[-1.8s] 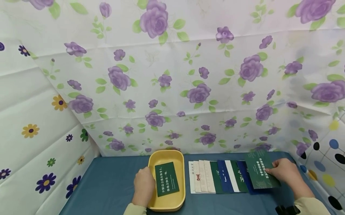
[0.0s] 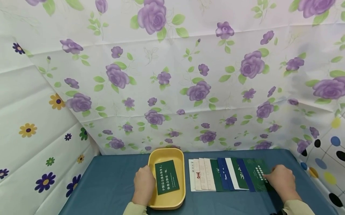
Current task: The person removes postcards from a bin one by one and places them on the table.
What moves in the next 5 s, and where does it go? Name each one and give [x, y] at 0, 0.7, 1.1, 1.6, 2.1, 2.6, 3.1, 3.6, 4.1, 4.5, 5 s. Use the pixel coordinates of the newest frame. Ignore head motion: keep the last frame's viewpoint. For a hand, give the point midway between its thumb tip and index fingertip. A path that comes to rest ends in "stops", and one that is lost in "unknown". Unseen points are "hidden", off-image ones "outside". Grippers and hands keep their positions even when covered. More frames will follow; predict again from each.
dark green postcard with white text: [167, 177] [167, 177] [167, 177] [167, 177] [167, 176] [166, 176] [166, 177] [164, 176] [164, 171] [167, 164] [179, 154]
right hand: [262, 176] [261, 173] [235, 152] [191, 155] [163, 172] [165, 177] [166, 179] [168, 175] [169, 167] [173, 160] [186, 151]

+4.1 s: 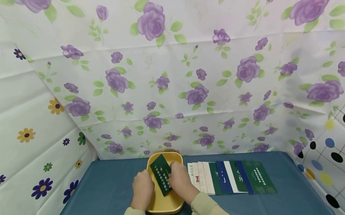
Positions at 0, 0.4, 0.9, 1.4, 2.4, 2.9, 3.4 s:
dark green postcard with white text: [163, 174] [167, 167] [178, 158] [198, 150] [259, 156] [266, 173] [265, 175]
right hand: [168, 170] [172, 163] [185, 155] [205, 147] [263, 156] [273, 173] [269, 177]

